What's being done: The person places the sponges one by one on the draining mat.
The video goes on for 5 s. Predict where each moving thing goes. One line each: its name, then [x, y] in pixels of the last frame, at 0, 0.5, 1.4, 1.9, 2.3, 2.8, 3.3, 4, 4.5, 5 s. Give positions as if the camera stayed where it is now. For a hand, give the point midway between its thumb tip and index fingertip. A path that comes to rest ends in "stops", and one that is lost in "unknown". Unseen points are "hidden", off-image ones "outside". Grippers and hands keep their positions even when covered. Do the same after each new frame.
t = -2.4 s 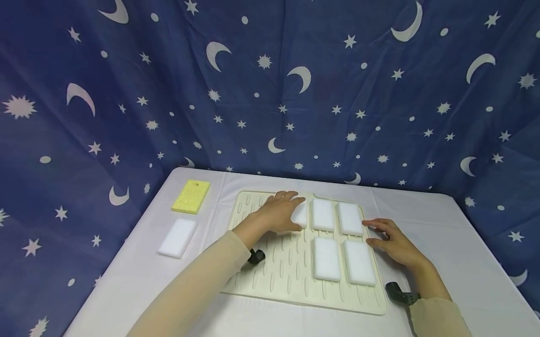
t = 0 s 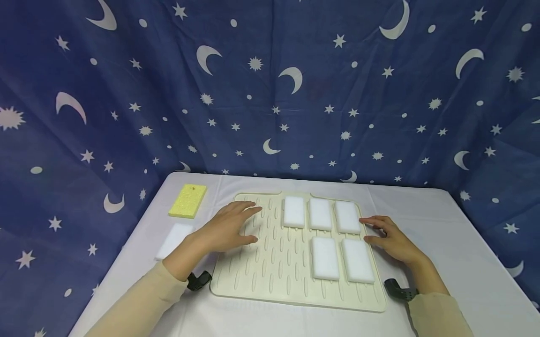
white rectangular sponge: [175, 241] [175, 241] [175, 241] [175, 241] [175, 241] [178, 243] [179, 243] [187, 239] [196, 236] [206, 234]
left hand: [259, 223] [241, 227] [206, 234] [192, 236] [188, 242] [184, 244] [184, 243] [194, 238] [203, 235] [213, 234]

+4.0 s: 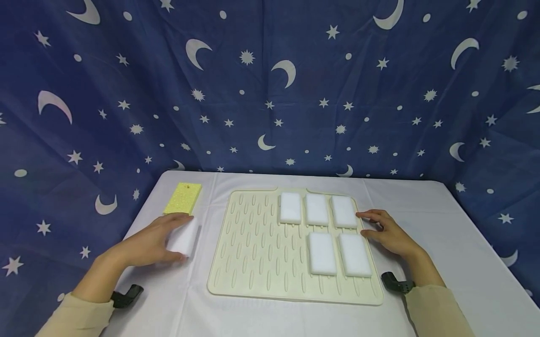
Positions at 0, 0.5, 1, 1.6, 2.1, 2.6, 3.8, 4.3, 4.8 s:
white rectangular sponge: [181, 239] [191, 235] [201, 233] [214, 234] [224, 235] [235, 236] [259, 243] [265, 245] [275, 247]
left hand: [189, 237] [199, 234] [209, 233] [221, 233] [231, 234] [241, 236] [267, 243] [273, 245] [282, 247]

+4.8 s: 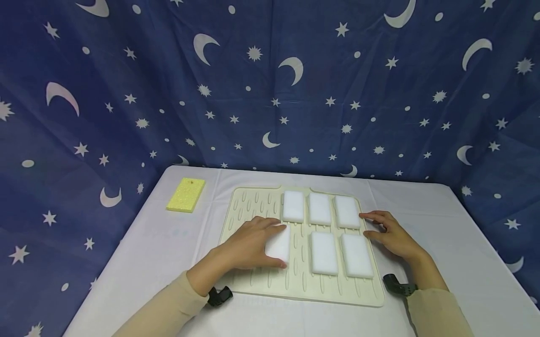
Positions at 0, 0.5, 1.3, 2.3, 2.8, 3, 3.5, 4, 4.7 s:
white rectangular sponge: [278, 245] [285, 246] [292, 247] stops
left hand: [285, 245] [292, 247] [299, 248] stops

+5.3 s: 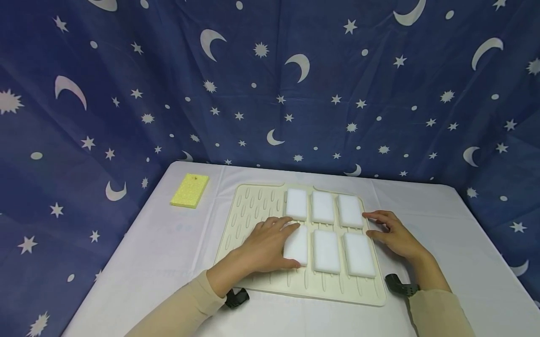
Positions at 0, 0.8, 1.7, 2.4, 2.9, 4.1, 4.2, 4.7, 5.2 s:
left hand: [299, 244] [287, 236] [273, 225] [254, 216] [241, 210] [219, 200] [217, 199] [206, 195] [199, 195]

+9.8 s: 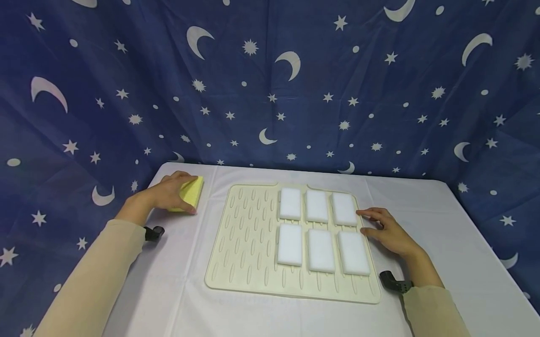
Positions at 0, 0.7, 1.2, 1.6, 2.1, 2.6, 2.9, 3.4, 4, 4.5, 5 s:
yellow sponge: [187, 193] [193, 194] [199, 193] [206, 193] [213, 195] [220, 196] [225, 198] [234, 200] [244, 201] [250, 203] [254, 203]
left hand: [197, 194] [203, 194] [209, 194] [215, 194] [222, 195] [230, 197] [234, 198] [242, 199] [252, 200] [259, 202] [263, 203]

